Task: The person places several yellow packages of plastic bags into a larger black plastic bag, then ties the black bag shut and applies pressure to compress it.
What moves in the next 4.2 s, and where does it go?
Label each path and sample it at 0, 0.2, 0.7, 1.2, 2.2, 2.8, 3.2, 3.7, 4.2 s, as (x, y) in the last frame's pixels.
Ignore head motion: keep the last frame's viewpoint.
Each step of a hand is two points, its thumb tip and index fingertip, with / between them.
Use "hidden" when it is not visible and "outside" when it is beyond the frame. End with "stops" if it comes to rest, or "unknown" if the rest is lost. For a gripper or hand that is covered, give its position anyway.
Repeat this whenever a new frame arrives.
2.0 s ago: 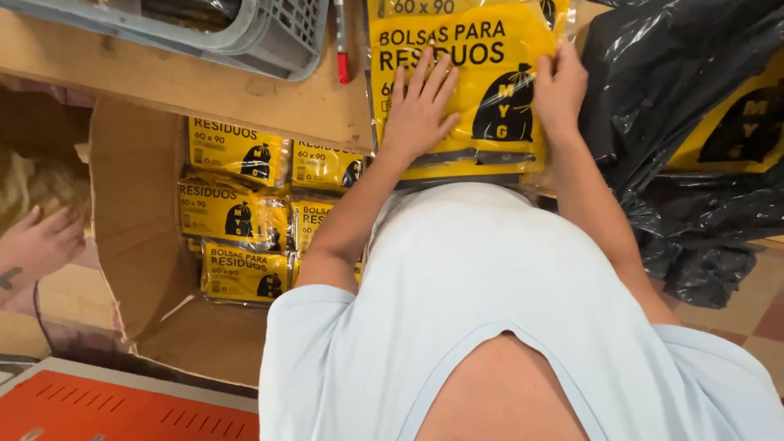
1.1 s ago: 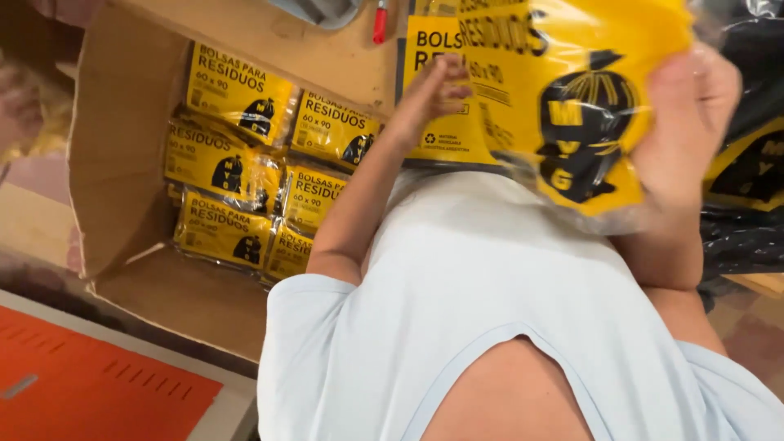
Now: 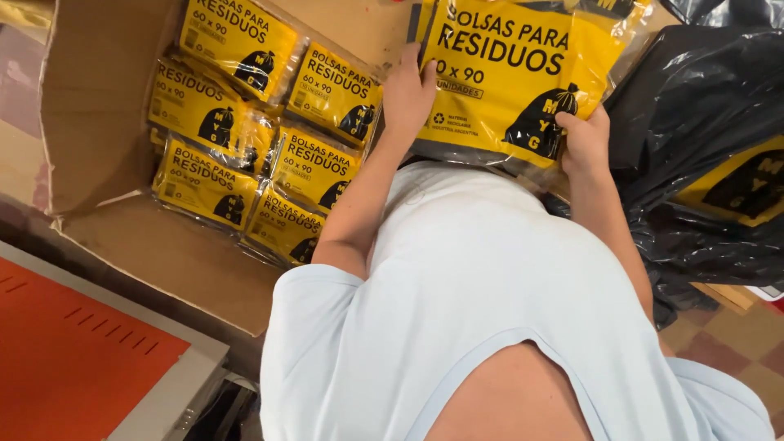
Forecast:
yellow package of trash bags: (508, 80) (508, 81) (534, 94) (510, 93) (529, 82) (524, 82) (524, 82) hidden hidden
yellow package of trash bags: outside outside outside outside outside outside outside (557, 77) (542, 72)
left hand: (433, 64)/(422, 52) (435, 64)/(403, 52) (462, 106)/(457, 97) (448, 79)/(417, 63) outside outside unknown
right hand: (557, 114)/(567, 92) (556, 106)/(570, 88) (552, 108)/(592, 80) (543, 124)/(564, 106) (570, 110)/(624, 86) (538, 80)/(559, 52) outside (624, 97)/(618, 130) (615, 95)/(626, 95)

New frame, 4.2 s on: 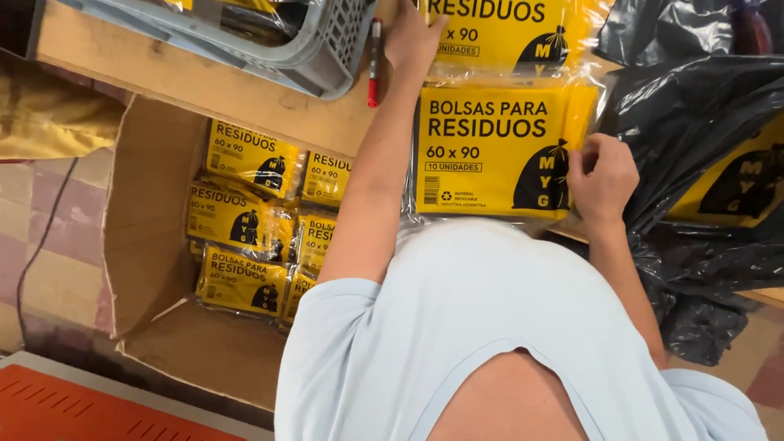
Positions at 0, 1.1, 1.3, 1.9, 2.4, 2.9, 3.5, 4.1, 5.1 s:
yellow package of trash bags: (508, 27) (514, 21) (507, 24) (559, 27) (602, 142) (522, 158) (504, 149) (522, 191) hidden
yellow package of trash bags: hidden hidden hidden (499, 47) (499, 47) (499, 47) (494, 36) (561, 108) (521, 128)
left hand: (445, 18)/(420, 8) (454, 35)/(451, 19) (437, 26)/outside (482, 22)/(477, 29) (467, 175)/(474, 175) (448, 145)/(409, 110) (433, 33)/(416, 31) (486, 86)/(477, 69) (469, 125)/(461, 94)
right hand: (577, 148)/(586, 147) (543, 123)/(545, 126) (537, 124)/(540, 125) (566, 83)/(582, 66) (634, 72)/(641, 56) (615, 131)/(613, 148) (589, 145)/(586, 131) (667, 96)/(673, 77) (551, 159)/(567, 140)

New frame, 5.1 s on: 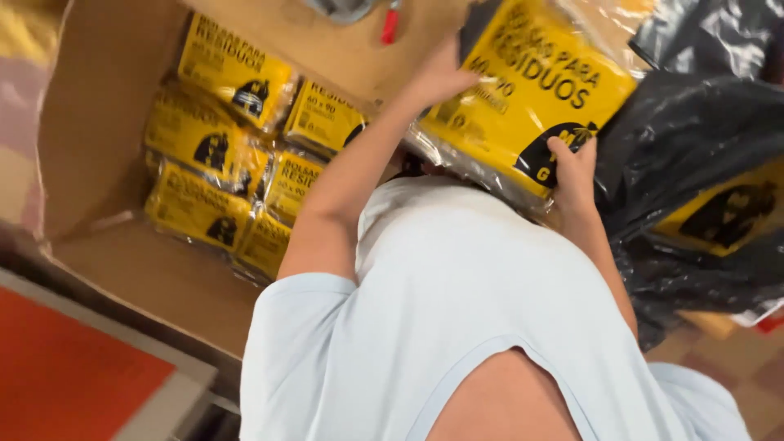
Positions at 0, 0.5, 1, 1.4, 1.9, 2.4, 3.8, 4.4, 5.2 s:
yellow package of trash bags: (533, 98) (533, 69) (519, 84) (519, 84) (519, 84) (519, 84) (519, 84) hidden hidden
yellow package of trash bags: (326, 119) (326, 119) (326, 119) (326, 119) (310, 112) (314, 114) (616, 197) (554, 62) (537, 56)
left hand: (481, 80)/(481, 42) (458, 80)/(446, 52) (325, 194)/(323, 195) (327, 137)/(316, 129) (313, 113)/(307, 102) (327, 127)/(320, 121) (479, 147)/(476, 124) (471, 23)/(460, 6) (408, 113)/(375, 80)
right hand: (553, 138)/(574, 122) (539, 147)/(591, 120) (379, 156)/(359, 117) (375, 137)/(372, 91) (351, 134)/(353, 83) (349, 150)/(362, 91) (658, 210)/(646, 213) outside (527, 23)/outside

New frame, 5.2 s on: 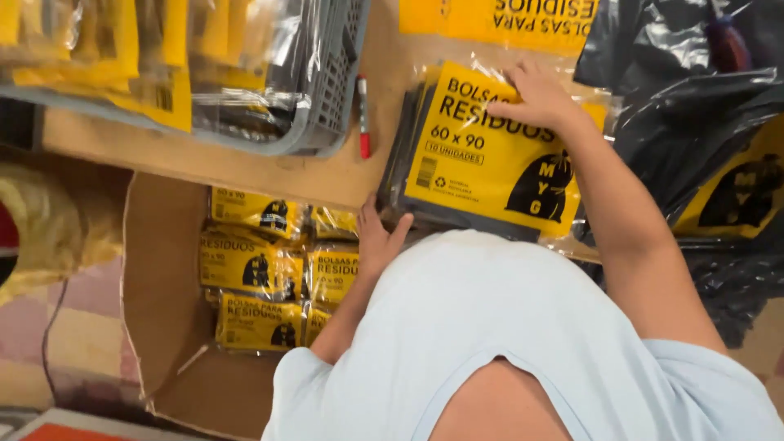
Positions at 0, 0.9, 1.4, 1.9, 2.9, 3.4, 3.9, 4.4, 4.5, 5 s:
yellow package of trash bags: (496, 149) (486, 148) (484, 161) (463, 224) (706, 245) (708, 229) (677, 193) (704, 202) (708, 214) (706, 214)
large black plastic bag: (710, 184) (710, 184) (710, 184) (710, 184) (710, 184) (674, 134) (731, 144) (731, 179) (739, 187) (686, 164)
left hand: (408, 211)/(372, 188) (386, 213)/(384, 195) (441, 222)/(432, 215) (379, 252)/(378, 245) outside/(703, 167) (567, 227)/(561, 213) (625, 287)/(632, 275) (674, 163)/(665, 164) (669, 215)/(674, 204) (762, 265)/(761, 221)
right hand: (482, 108)/(498, 73) (483, 92)/(496, 97) (481, 121)/(493, 113) (475, 216)/(473, 201) (713, 264)/(684, 251) (753, 244)/(728, 235) (701, 210)/(688, 209) (700, 215)/(680, 221) (696, 219)/(681, 225) (676, 251)/(668, 243)

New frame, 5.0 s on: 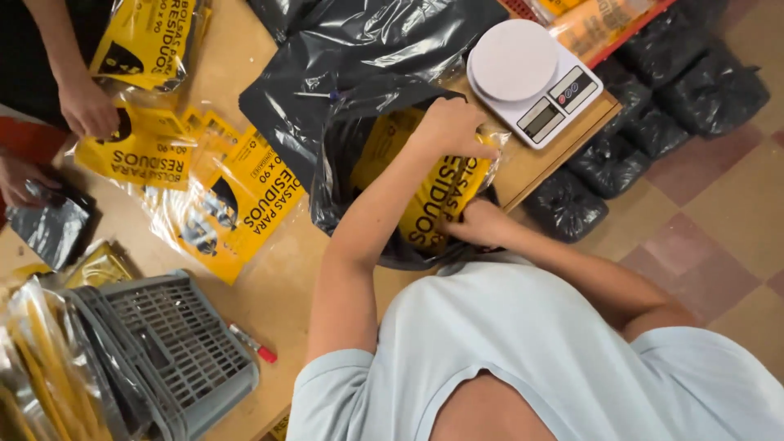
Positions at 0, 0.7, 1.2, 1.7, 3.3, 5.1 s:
yellow package of trash bags: (429, 178) (416, 203) (413, 186) (413, 191) (300, 321) (259, 344)
large black plastic bag: (392, 165) (394, 172) (387, 156) (407, 162) (345, 273) (299, 296)
left hand: (498, 157)/(476, 129) (473, 174)/(464, 172) (480, 175)/(471, 163) (370, 161)/(325, 121) (238, 366)/(247, 390) (260, 392)/(251, 369)
right hand: (431, 223)/(442, 209) (503, 163)/(486, 158) (408, 63)/(405, 73) (462, 237)/(439, 221) (356, 146)/(358, 150) (283, 198)/(296, 210)

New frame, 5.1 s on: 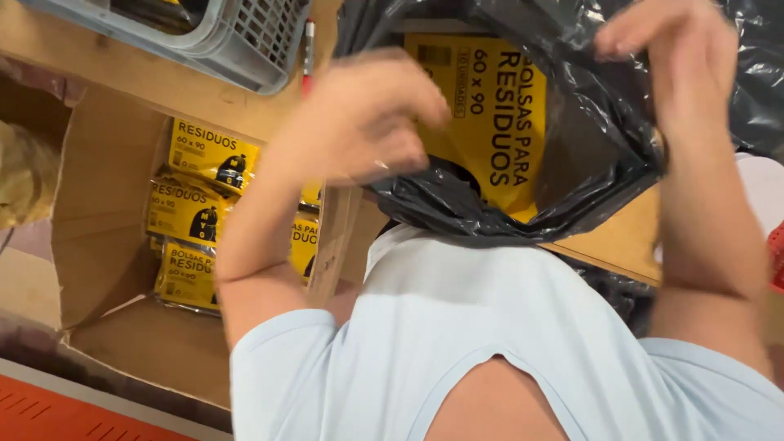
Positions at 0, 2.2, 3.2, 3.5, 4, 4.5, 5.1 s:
large black plastic bag: (508, 123) (460, 129) (448, 123) (450, 122) (454, 122) (453, 120) (461, 121)
screwdriver with red and blue handle: (666, 28) (666, 28) (666, 28) (666, 28) (666, 28) (666, 28) outside
left hand: (422, 146)/(434, 118) (456, 110)/(464, 105) (394, 112)/(400, 94) (366, 119)/(357, 70) (440, 142)/(430, 106) (418, 121)/(432, 112) (424, 132)/(444, 113)
right hand: (668, 50)/(605, 63) (448, 180)/(465, 109) (442, 117)/(442, 117) (440, 127)/(442, 113) (446, 122)/(441, 111) (618, 48)/(661, 39) outside

